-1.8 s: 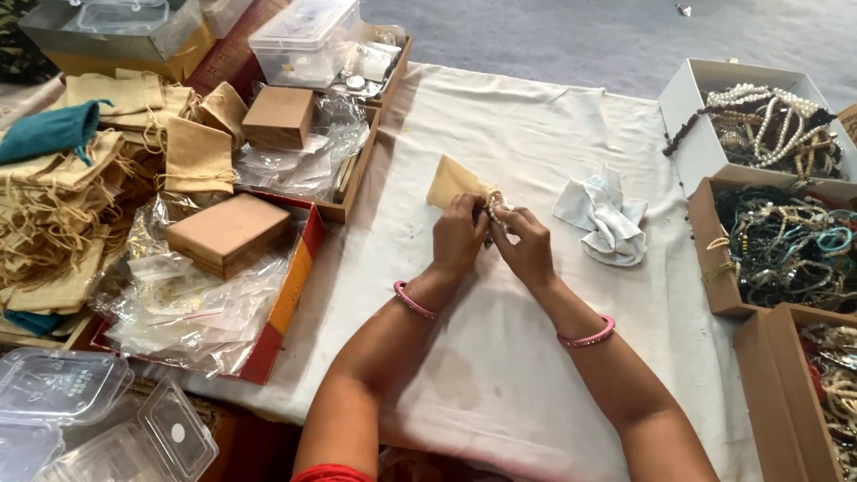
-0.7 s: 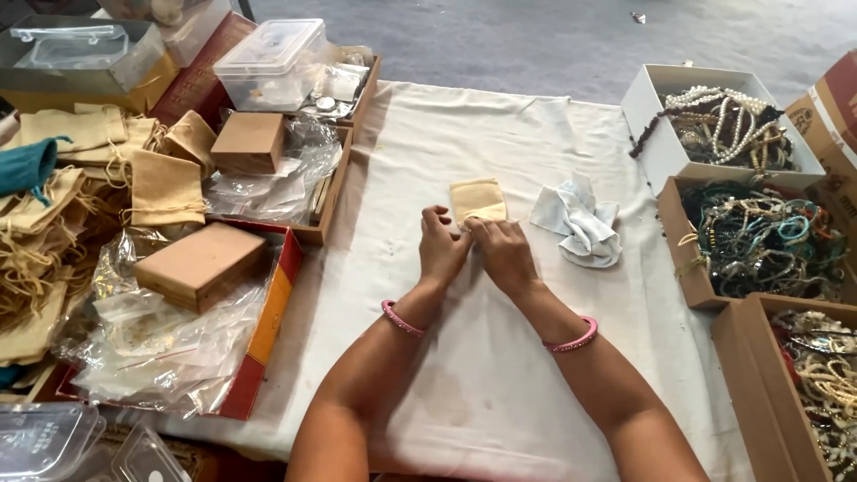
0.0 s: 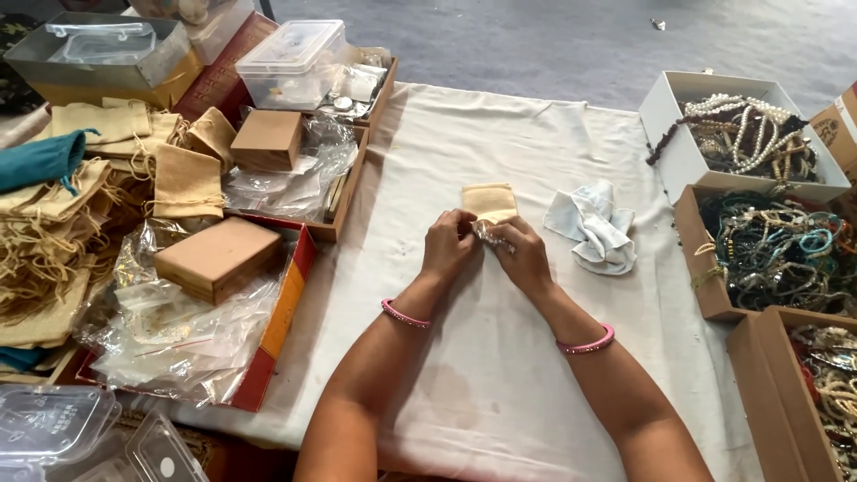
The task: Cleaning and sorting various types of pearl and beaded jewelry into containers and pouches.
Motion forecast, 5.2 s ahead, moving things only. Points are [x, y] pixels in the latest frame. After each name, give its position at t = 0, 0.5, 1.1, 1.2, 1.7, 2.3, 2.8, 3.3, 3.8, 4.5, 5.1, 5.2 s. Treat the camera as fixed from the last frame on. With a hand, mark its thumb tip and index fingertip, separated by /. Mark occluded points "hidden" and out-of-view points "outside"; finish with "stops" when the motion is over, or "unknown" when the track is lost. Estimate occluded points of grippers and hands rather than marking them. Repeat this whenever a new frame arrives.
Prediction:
beige drawstring pouch: [490, 205] [489, 204] [489, 205] [487, 206] [494, 211] [490, 221] [483, 222] [480, 220] [483, 217] [494, 216] [484, 218] [484, 214]
left hand: [477, 229]/[475, 218] [478, 232]/[473, 217] [484, 232]/[478, 216] [488, 235]/[482, 219] [477, 233]/[475, 226] [490, 240]/[477, 230] [478, 242]/[475, 226] [477, 237]/[475, 233] [495, 260]/[491, 246] [472, 214]/[469, 213] [456, 201]/[452, 195] [461, 207]/[450, 191]
right hand: [493, 240]/[491, 228] [489, 243]/[484, 224] [495, 242]/[490, 215] [498, 240]/[490, 214] [488, 244]/[496, 224] [498, 245]/[503, 217] [499, 248]/[495, 215] [486, 252]/[495, 232] [485, 239]/[486, 202] [476, 240]/[484, 199] [476, 254]/[476, 224] [493, 225]/[492, 216]

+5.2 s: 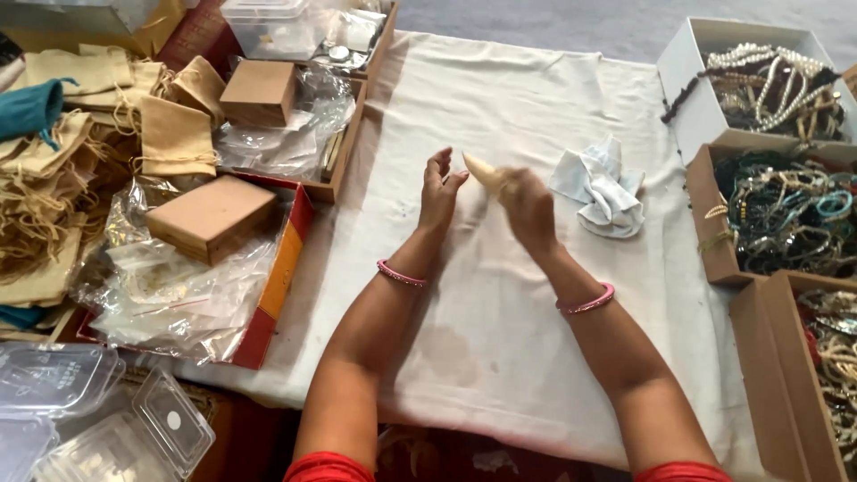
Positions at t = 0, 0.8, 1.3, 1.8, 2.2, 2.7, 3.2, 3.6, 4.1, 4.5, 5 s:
beige drawstring pouch: [487, 175] [474, 194] [481, 195] [487, 196] [491, 190] [482, 212] [479, 216] [480, 219] [479, 217] [490, 187] [495, 149]
left hand: [462, 167]/[451, 150] [457, 168]/[456, 155] [505, 197]/[484, 157] [484, 192]/[480, 163] [483, 202]/[479, 157] [473, 171]/[459, 155] [466, 182]/[460, 154] [457, 186]/[453, 170] [458, 180]/[446, 182] [467, 177]/[467, 174] [466, 183]/[470, 171]
right hand: [496, 188]/[496, 177] [470, 204]/[488, 157] [484, 204]/[487, 170] [486, 195]/[493, 169] [502, 191]/[509, 181] [515, 176]/[528, 156] [486, 193]/[498, 165] [503, 194]/[506, 188] [497, 184]/[500, 177] [527, 179]/[518, 173] [520, 181]/[517, 179]

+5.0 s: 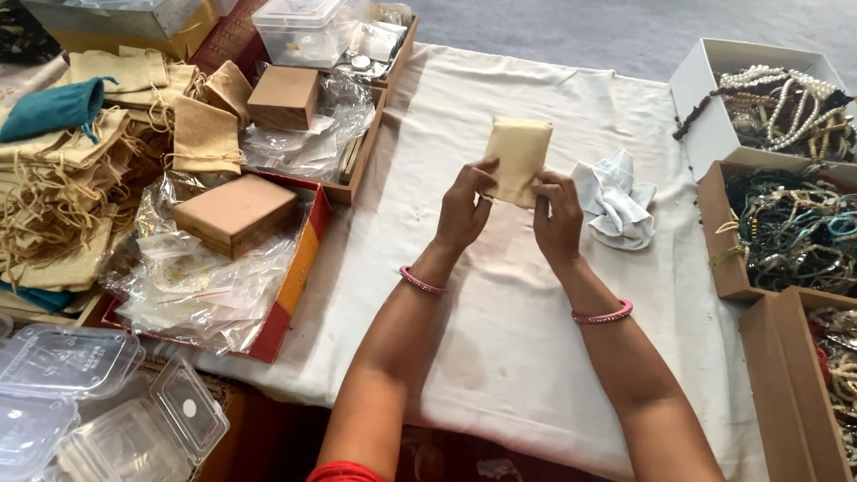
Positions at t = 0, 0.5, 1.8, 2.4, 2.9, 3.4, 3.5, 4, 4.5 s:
beige drawstring pouch: [516, 161] [503, 194] [500, 186] [512, 217] [497, 207] [501, 212] stops
left hand: [486, 193]/[491, 181] [484, 201]/[486, 202] [489, 219]/[493, 214] [501, 213]/[501, 196] [484, 200]/[485, 186] [489, 190]/[493, 174] [489, 192]/[491, 178] [504, 198]/[495, 182] [499, 191]/[493, 194]
right hand: [539, 193]/[537, 191] [528, 212]/[523, 210] [501, 222]/[496, 210] [516, 213]/[514, 199] [495, 224]/[508, 204] [513, 206]/[514, 204] [513, 210]/[517, 203] [513, 210]/[518, 200] [514, 195]/[508, 198]

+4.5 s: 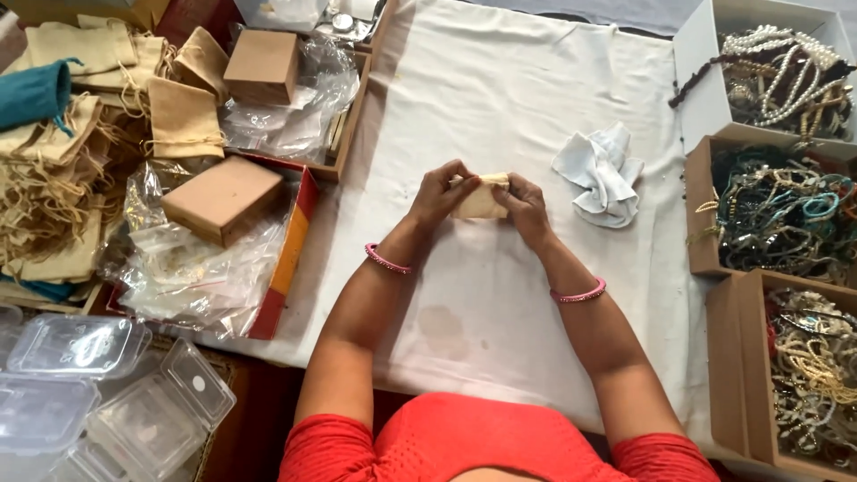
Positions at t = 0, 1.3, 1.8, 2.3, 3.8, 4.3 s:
left hand: [479, 178]/[474, 180] [483, 184]/[478, 175] [483, 181]/[482, 170] [478, 188]/[488, 175] [488, 204]/[483, 179] [495, 202]/[486, 177]
right hand: [494, 184]/[488, 185] [501, 191]/[507, 169] [470, 203]/[496, 151] [491, 210]/[503, 177] [505, 201]/[508, 193] [507, 198]/[531, 186]

